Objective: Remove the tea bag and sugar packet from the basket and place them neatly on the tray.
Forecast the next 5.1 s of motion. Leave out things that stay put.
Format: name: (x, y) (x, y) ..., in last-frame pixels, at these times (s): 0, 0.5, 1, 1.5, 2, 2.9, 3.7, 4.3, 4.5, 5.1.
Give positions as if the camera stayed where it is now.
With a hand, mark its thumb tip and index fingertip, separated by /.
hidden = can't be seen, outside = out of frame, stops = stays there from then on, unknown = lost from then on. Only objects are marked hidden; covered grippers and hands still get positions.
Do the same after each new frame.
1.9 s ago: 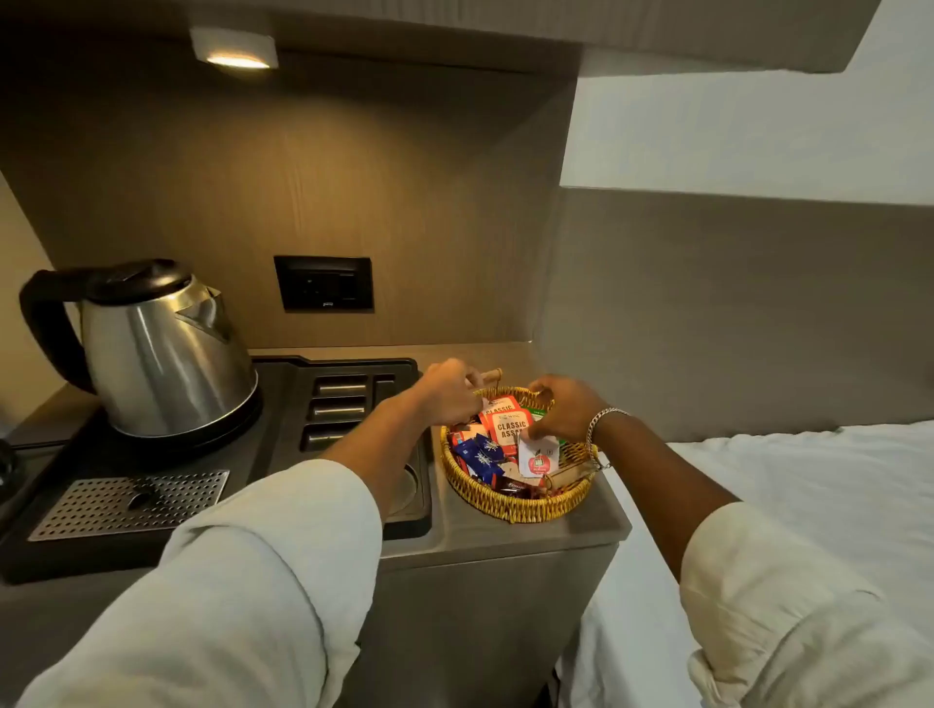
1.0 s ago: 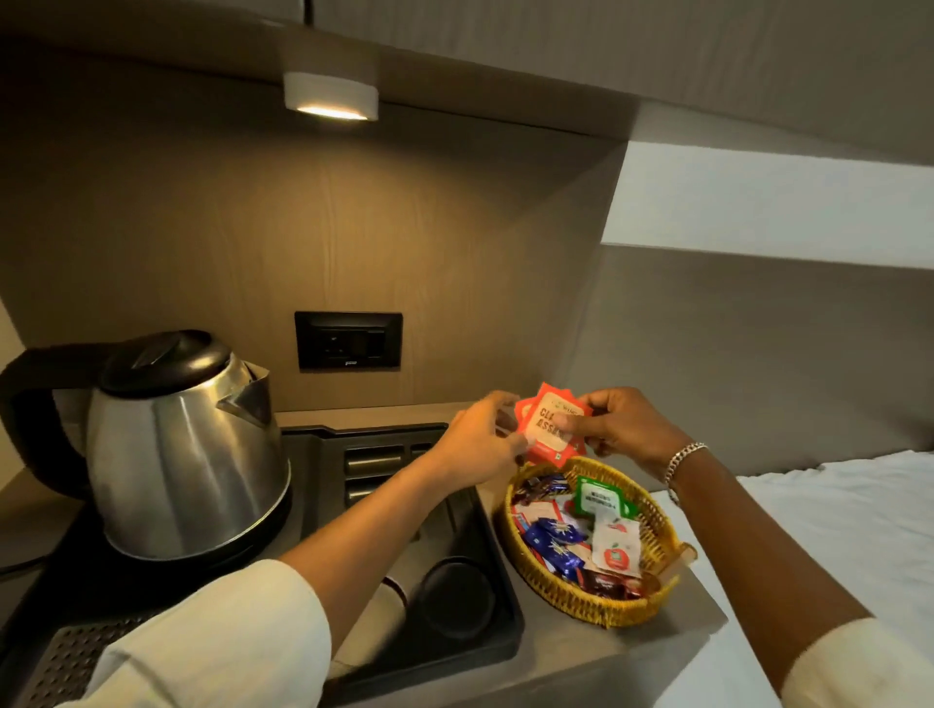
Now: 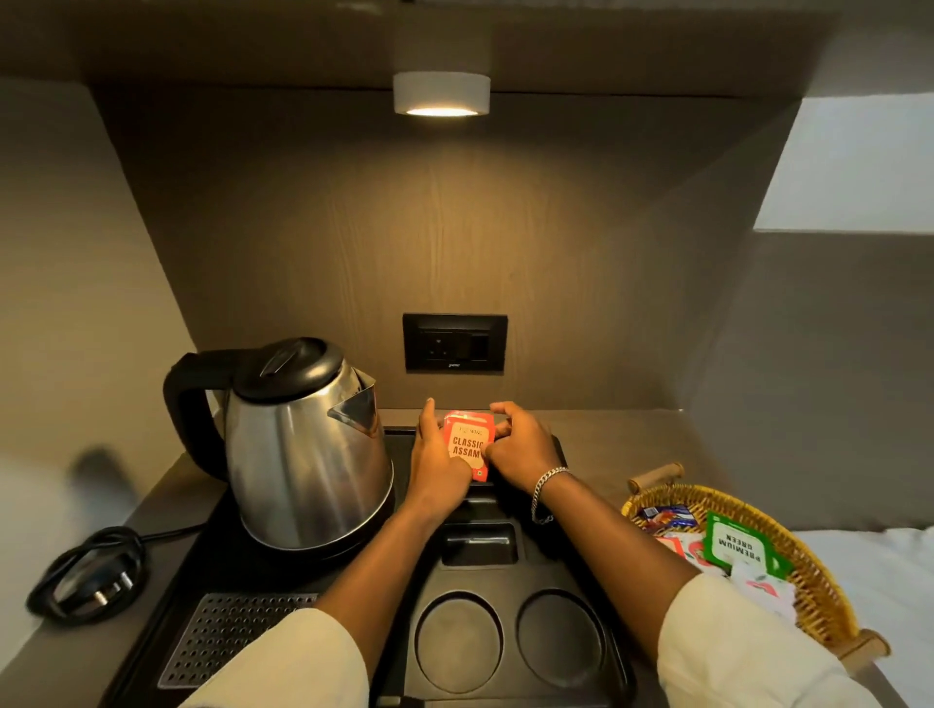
blue sachet: (678, 589) (678, 589) (678, 589) (685, 581) (650, 550) (509, 543) (488, 546) stops
blue sachet: (682, 614) (682, 614) (682, 614) (682, 614) (682, 614) (613, 512) hidden hidden hidden hidden
left hand: (469, 468)/(427, 399) (482, 469)/(447, 407) (608, 485)/(628, 474) (683, 557)/(683, 539) (631, 538)/(626, 521) (481, 529)/(485, 514) (486, 506)/(498, 493) (668, 535)/(670, 534) (666, 532)/(665, 527) (555, 483)/(570, 472)
right hand: (487, 450)/(492, 410) (505, 454)/(507, 411) (657, 481)/(653, 473) (688, 593)/(700, 585) (658, 565)/(654, 532) (614, 536)/(628, 522) (532, 521)/(537, 501) (762, 644)/(751, 620) (743, 668)/(728, 639) (718, 555)/(728, 543)

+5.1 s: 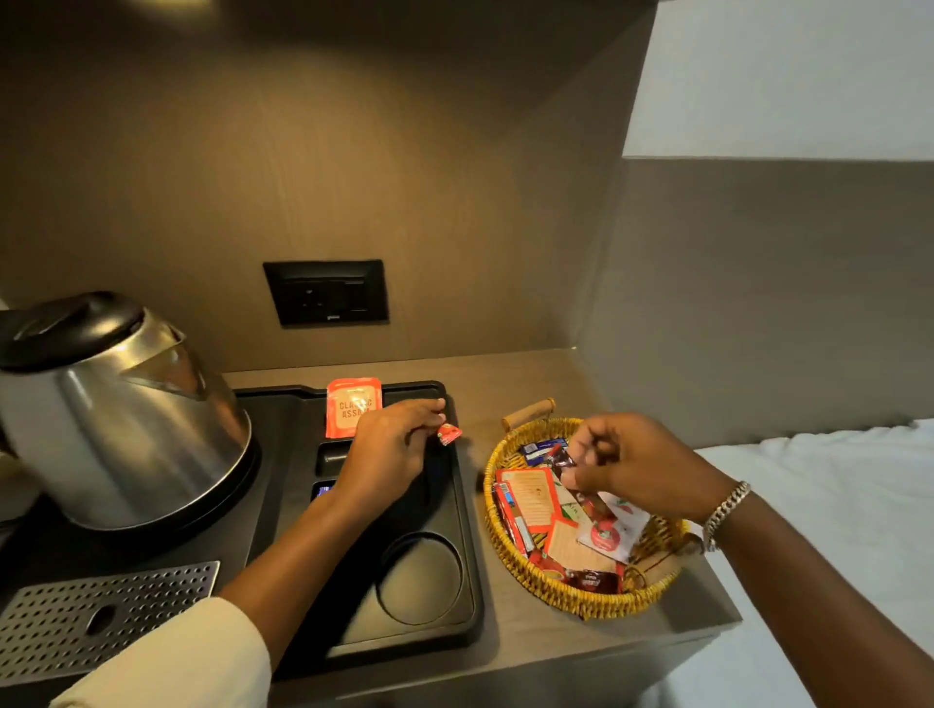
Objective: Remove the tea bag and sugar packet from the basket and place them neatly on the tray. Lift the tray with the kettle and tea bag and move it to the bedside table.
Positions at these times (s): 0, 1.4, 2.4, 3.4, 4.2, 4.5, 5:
orange Classic Assam tea bags: (352, 404) (352, 404) (352, 404) (352, 404) (352, 404) (352, 404) (359, 422)
blue sachet: (323, 492) (323, 492) (323, 492) (323, 492) (323, 492) (323, 492) (339, 523)
red coffee stick sachet: (450, 434) (413, 465) (413, 465) (413, 465) (413, 465) (413, 465) (430, 489)
dark red coffee stick sachet: (581, 489) (407, 439) (409, 439) (409, 439) (409, 439) (409, 439) (418, 459)
white sugar packets with red logo: (610, 528) (610, 528) (587, 482) (337, 450) (333, 455) (333, 455) (337, 473)
black serving tray: (263, 518) (263, 518) (263, 518) (263, 518) (263, 518) (252, 536) (253, 554)
left hand: (424, 428)/(440, 416) (379, 421)/(408, 407) (577, 464)/(584, 456) (318, 457)/(318, 419) outside outside outside/(2, 629)
right hand: (566, 481)/(575, 469) (432, 437)/(457, 449) (594, 472)/(593, 436) (365, 427)/(370, 407) (402, 591)/(467, 533) (420, 563)/(474, 536) (440, 555)/(444, 574)

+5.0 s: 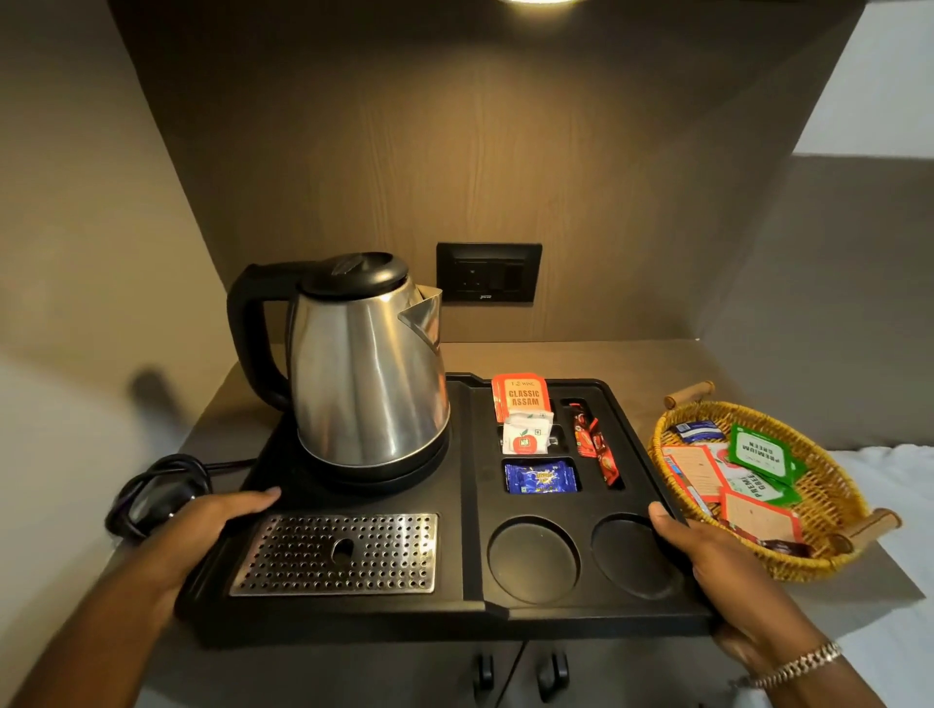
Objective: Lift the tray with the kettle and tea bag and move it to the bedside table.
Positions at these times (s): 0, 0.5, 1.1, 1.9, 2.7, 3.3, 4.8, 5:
orange Classic Assam tea bags: (521, 394) (541, 401) (734, 516) hidden hidden hidden hidden outside
blue sachet: (540, 477) (579, 506) outside hidden hidden hidden hidden outside
red coffee stick sachet: (604, 457) (652, 473) outside hidden hidden hidden hidden hidden
dark red coffee stick sachet: (581, 431) (616, 441) (900, 618) hidden hidden hidden hidden hidden
white sugar packets with red logo: (527, 435) (564, 457) (856, 704) hidden hidden hidden hidden outside
black serving tray: (452, 501) (480, 547) outside hidden hidden hidden outside outside
steel electric kettle: (368, 365) (349, 379) (367, 519) hidden hidden hidden outside outside
left hand: (283, 503)/(289, 537) (254, 586)/(255, 595) outside unknown
right hand: (642, 512)/(630, 533) (720, 547)/(690, 546) outside unknown

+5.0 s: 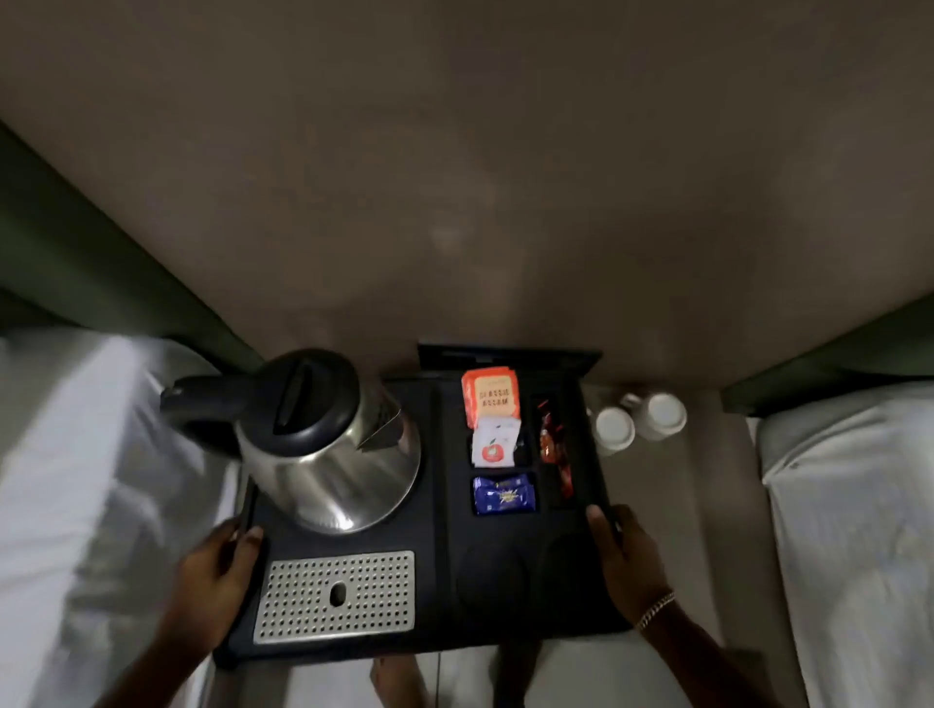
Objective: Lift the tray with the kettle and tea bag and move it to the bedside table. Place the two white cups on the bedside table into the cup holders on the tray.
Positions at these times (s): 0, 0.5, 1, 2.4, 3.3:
orange Classic Assam tea bags: (492, 394) (506, 409) (505, 417) stops
black serving tray: (430, 518) (449, 507) (445, 507) (454, 492) (454, 492)
steel electric kettle: (324, 441) (361, 442) (375, 448) stops
white cup: (613, 429) (613, 429) (613, 429) (622, 424) (503, 567)
white cup: (661, 416) (661, 416) (661, 416) (659, 416) (564, 553)
left hand: (253, 539)/(263, 540) (311, 513)/(312, 509) (308, 505)/(306, 499) (643, 456)/(622, 401) (521, 597)/(501, 535)
right hand: (594, 514)/(598, 534) (583, 517)/(582, 525) (577, 527)/(578, 557) (649, 436)/(668, 396) (552, 590)/(574, 529)

